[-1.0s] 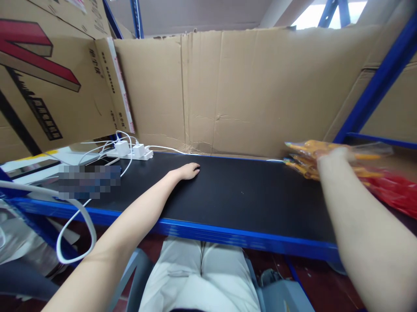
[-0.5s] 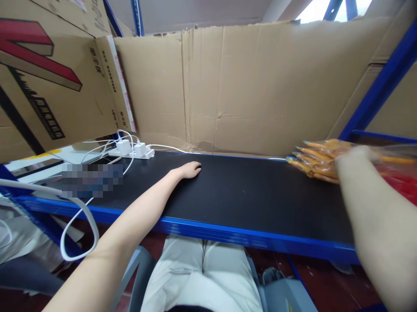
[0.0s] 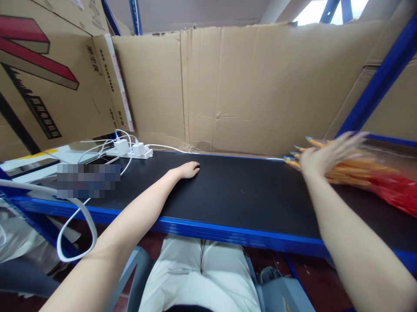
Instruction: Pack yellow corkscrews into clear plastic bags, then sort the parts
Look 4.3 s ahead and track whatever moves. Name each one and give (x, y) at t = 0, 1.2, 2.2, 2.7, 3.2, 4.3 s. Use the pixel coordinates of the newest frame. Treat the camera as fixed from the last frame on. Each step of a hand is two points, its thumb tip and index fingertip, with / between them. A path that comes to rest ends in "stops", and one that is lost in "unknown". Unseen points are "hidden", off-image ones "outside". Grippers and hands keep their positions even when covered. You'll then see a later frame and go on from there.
clear plastic bag with colorful header: (345, 153) (345, 153) (352, 152) (344, 151) (347, 147) (230, 157)
left hand: (199, 169)/(200, 165) (132, 150)/(117, 147) (204, 152)/(205, 140) (198, 161)/(199, 156) (202, 163)/(203, 157) (218, 155)/(217, 158)
right hand: (308, 147)/(339, 128) (251, 169)/(249, 167) (315, 142)/(324, 142) (328, 146)/(337, 148) (334, 134)/(338, 141) (234, 163)/(232, 159)

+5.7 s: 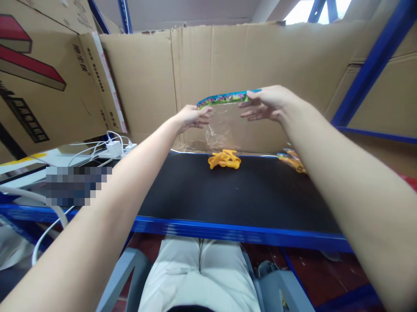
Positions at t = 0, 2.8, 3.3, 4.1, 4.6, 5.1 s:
clear plastic bag with colorful header: (225, 123) (155, 146) (156, 151) stops
clear plastic bag with colorful header: (321, 154) (321, 154) (319, 156) (337, 126) (222, 143) (222, 155)
left hand: (212, 108)/(212, 111) (169, 164)/(173, 162) (175, 161)/(173, 158) (177, 157)/(176, 152) (213, 152)/(205, 133) (210, 150)/(211, 151)
right hand: (246, 95)/(242, 99) (250, 145)/(251, 140) (298, 143)/(310, 144) (314, 115)/(317, 118) (228, 142)/(224, 134) (227, 159)/(224, 151)

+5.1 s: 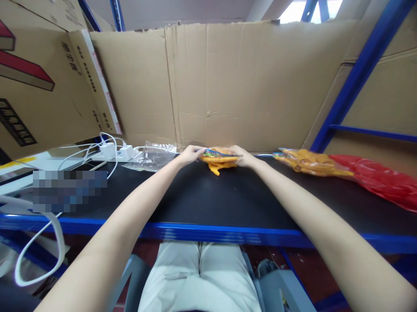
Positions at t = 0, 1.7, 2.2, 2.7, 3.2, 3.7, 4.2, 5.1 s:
clear plastic bag with colorful header: (220, 155) (208, 120) (198, 122) (179, 130) (206, 139) (216, 121) (198, 124) (154, 155)
right hand: (225, 159)/(221, 151) (226, 98)/(218, 97) (210, 130)/(202, 127) (210, 134)/(209, 122) (231, 113)/(219, 119) (238, 101)/(227, 103) (223, 113)/(217, 117) (244, 156)/(241, 155)

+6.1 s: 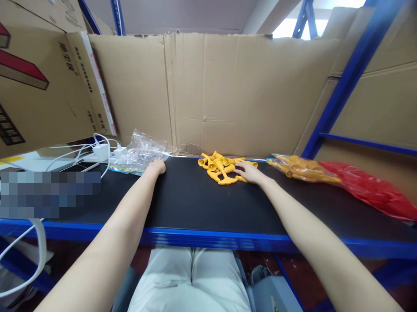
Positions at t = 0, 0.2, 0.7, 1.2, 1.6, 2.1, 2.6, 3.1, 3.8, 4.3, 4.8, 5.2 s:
clear plastic bag with colorful header: (301, 166) (301, 166) (302, 166) (299, 164) (295, 140) (216, 146) (218, 154) (216, 154) (209, 149) (210, 136) (205, 125) (207, 110)
left hand: (164, 168)/(167, 160) (164, 167)/(167, 160) (164, 167)/(171, 162) (170, 163)/(174, 161) (186, 156)/(191, 152) (215, 152)/(207, 136) (213, 148)/(211, 150) (203, 150)/(206, 150) (197, 147)/(200, 144) (197, 130)/(198, 131) (190, 116)/(193, 122) (179, 101)/(191, 104)
right hand: (234, 170)/(232, 166) (239, 163)/(237, 160) (276, 152)/(278, 151) (286, 153)/(288, 157) (287, 144)/(292, 143) (234, 147)/(230, 141) (229, 159)/(227, 149) (230, 147)/(227, 146) (221, 142)/(221, 143) (219, 118)/(221, 121) (223, 96)/(221, 108) (236, 68)/(223, 85)

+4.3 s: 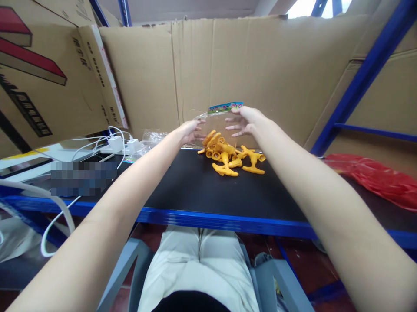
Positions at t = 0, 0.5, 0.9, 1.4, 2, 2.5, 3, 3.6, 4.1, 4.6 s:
clear plastic bag with colorful header: (220, 126) (215, 115) (218, 100) (215, 122) (216, 143) (220, 145) (214, 142) (213, 152) (208, 151) (210, 134)
left hand: (205, 121)/(206, 122) (199, 108)/(201, 114) (188, 93)/(200, 95) (204, 128)/(202, 130) (198, 133)/(199, 139) (201, 138)/(198, 143) (196, 138)/(194, 140) (188, 131)/(187, 143) (183, 133)/(181, 146) (188, 133)/(184, 133)
right hand: (227, 109)/(229, 112) (232, 86)/(229, 99) (246, 56)/(233, 75) (231, 122)/(225, 128) (234, 135)/(233, 138) (239, 130)/(233, 138) (235, 131)/(228, 139) (227, 137)/(225, 142) (226, 142)/(226, 146) (231, 137)/(230, 140)

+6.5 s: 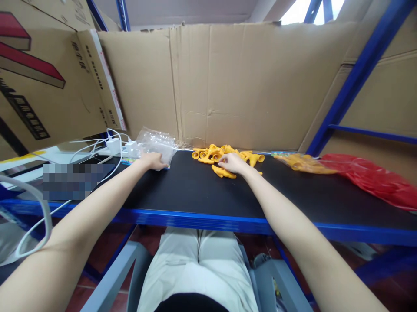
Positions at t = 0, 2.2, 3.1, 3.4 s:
clear plastic bag of yellow corkscrews: (304, 163) (289, 154) (233, 143) (239, 144)
right hand: (219, 163)/(219, 164) (288, 159)/(290, 155) (232, 150)/(230, 148) (239, 150)/(237, 143)

